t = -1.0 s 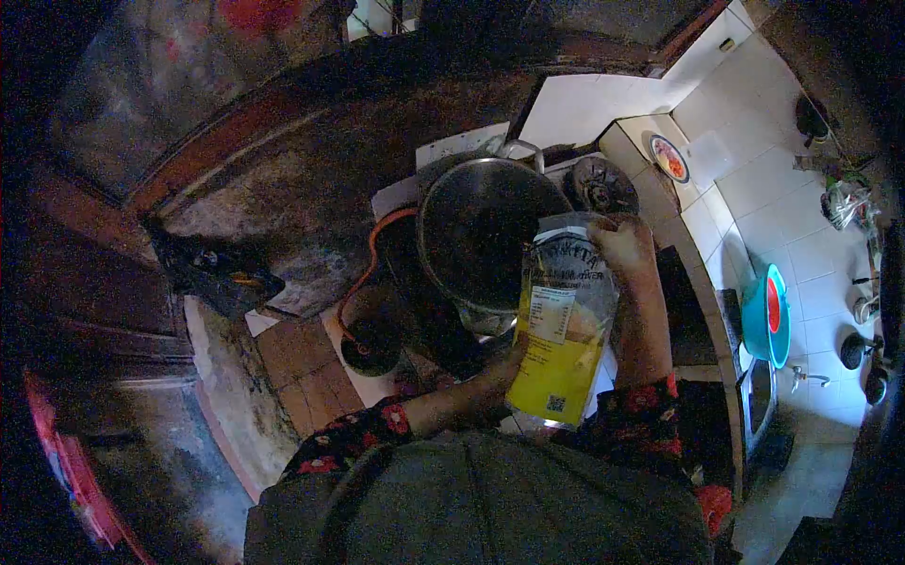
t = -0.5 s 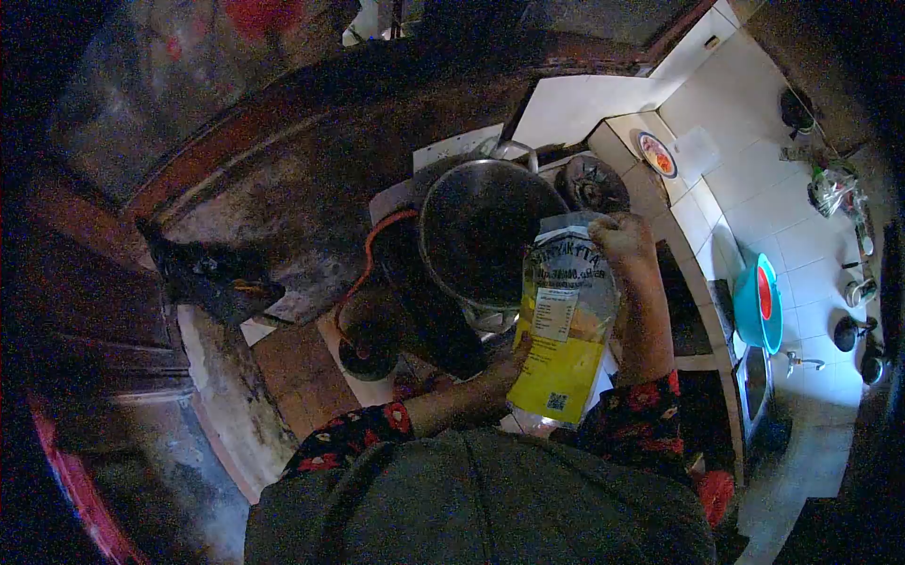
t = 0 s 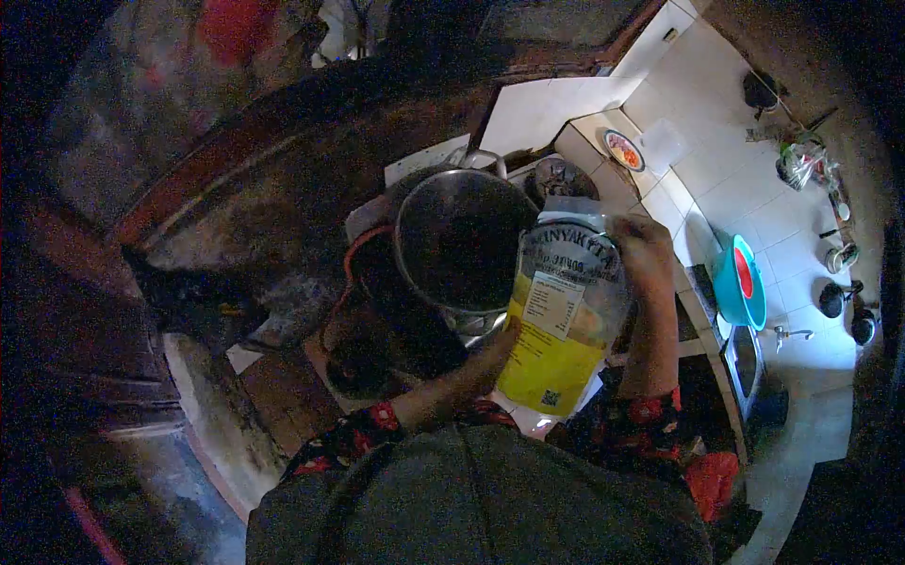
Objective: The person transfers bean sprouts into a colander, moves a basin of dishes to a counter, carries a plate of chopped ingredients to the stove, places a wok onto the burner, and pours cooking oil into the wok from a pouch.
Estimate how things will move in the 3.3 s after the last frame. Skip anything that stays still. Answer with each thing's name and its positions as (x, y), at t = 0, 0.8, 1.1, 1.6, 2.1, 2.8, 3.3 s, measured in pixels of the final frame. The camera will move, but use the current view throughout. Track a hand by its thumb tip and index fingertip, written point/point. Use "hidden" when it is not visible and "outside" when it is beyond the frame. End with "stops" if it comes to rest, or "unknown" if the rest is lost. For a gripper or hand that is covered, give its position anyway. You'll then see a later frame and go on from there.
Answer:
yellow cooking oil pouch: (561, 318) (732, 265) (722, 253) (705, 192) (677, 119) (645, 101) (652, 106)
left hand: (518, 319)/(540, 328) (639, 282)/(631, 274) (600, 300)/(594, 291) (490, 335)/(488, 340) (491, 328)/(492, 335) (515, 348)/(519, 355) (525, 331)/(522, 335)
right hand: (611, 228)/(613, 225) (731, 269)/(730, 267) (722, 249)/(719, 248) (710, 190)/(707, 190) (688, 101)/(685, 100) (646, 93)/(642, 94) (672, 204)/(668, 202)

